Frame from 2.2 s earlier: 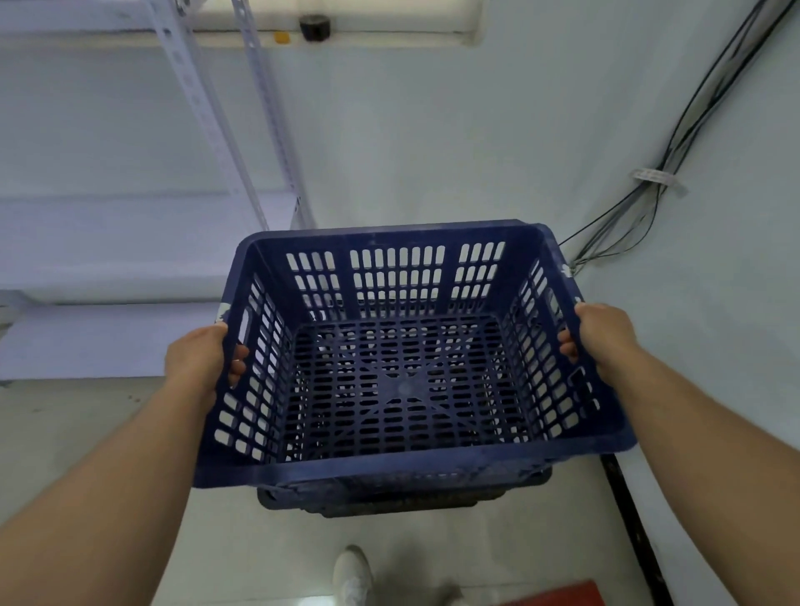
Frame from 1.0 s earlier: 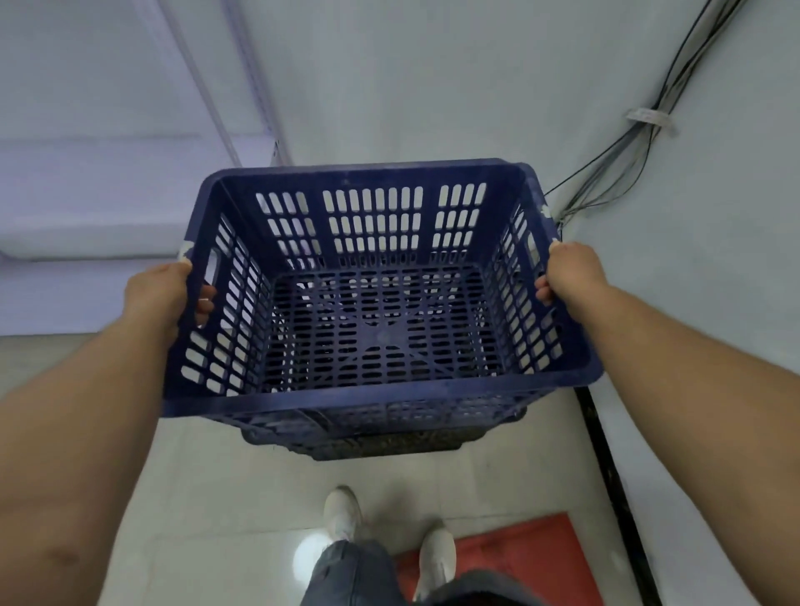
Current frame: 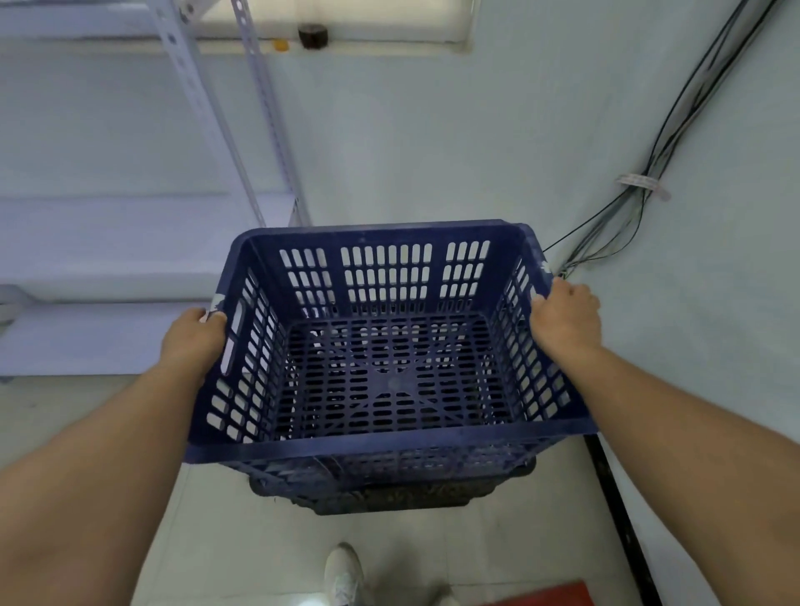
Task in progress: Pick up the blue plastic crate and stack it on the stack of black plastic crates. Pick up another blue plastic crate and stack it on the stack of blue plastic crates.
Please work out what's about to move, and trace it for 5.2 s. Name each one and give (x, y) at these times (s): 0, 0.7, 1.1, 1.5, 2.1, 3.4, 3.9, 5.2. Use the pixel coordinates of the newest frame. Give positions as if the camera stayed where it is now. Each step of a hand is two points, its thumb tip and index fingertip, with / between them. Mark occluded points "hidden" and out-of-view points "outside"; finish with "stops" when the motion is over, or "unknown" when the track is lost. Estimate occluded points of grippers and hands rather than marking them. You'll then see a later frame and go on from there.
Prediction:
left hand: (217, 311)/(211, 314) (328, 316)/(318, 295) (397, 472)/(402, 432) outside unknown
right hand: (545, 294)/(557, 291) (533, 322)/(543, 307) (654, 579)/(661, 542) outside unknown

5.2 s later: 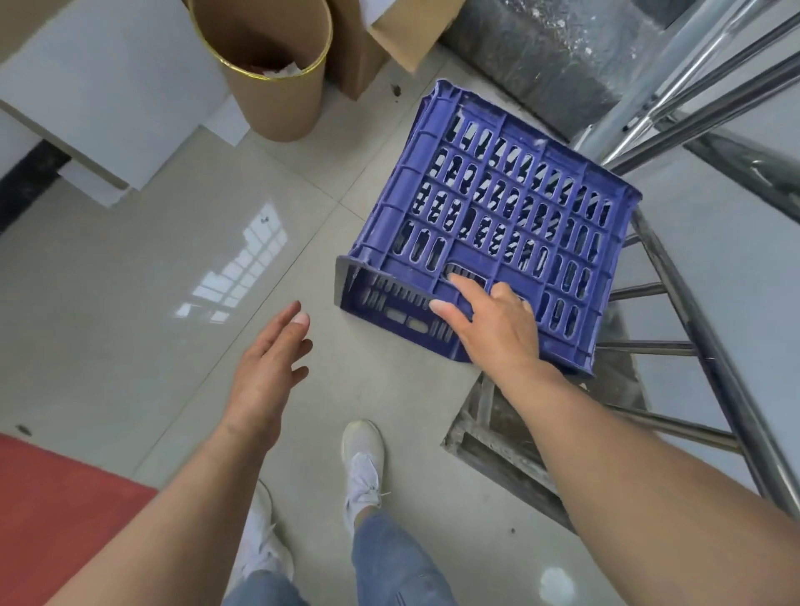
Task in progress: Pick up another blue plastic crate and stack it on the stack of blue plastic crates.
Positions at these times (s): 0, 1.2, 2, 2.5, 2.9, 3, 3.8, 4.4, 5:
blue plastic crate: (494, 231) (311, 301) outside outside outside outside outside hidden hidden
left hand: (301, 314)/(297, 297) (42, 448)/(63, 426) outside outside outside outside outside unknown
right hand: (435, 298)/(453, 271) (237, 269)/(280, 261) outside outside outside outside outside unknown

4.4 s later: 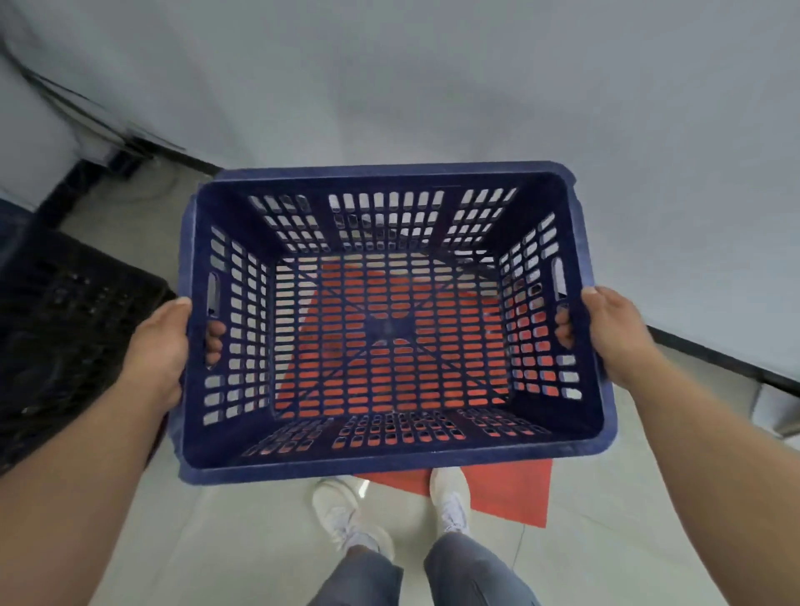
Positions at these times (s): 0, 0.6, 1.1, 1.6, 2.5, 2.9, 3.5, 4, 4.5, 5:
blue plastic crate: (391, 325) (120, 349) hidden hidden hidden hidden hidden hidden hidden hidden
left hand: (192, 301)/(215, 304) outside unknown
right hand: (582, 296)/(562, 306) (410, 73)/(392, 135) unknown

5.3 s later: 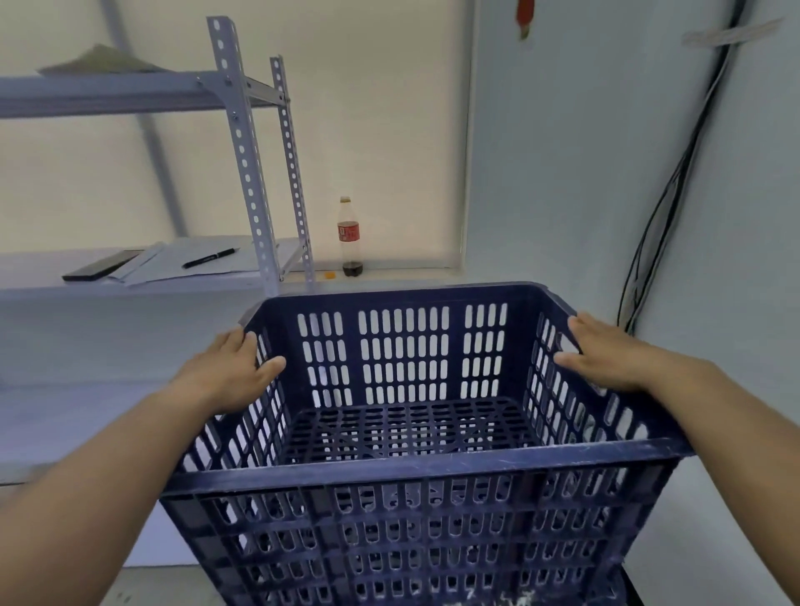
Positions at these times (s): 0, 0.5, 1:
left hand: (281, 355)/(251, 325) (279, 362)/(250, 328) (281, 378)/(261, 333)
right hand: (547, 352)/(566, 332) (563, 366)/(568, 313) (578, 369)/(592, 342)

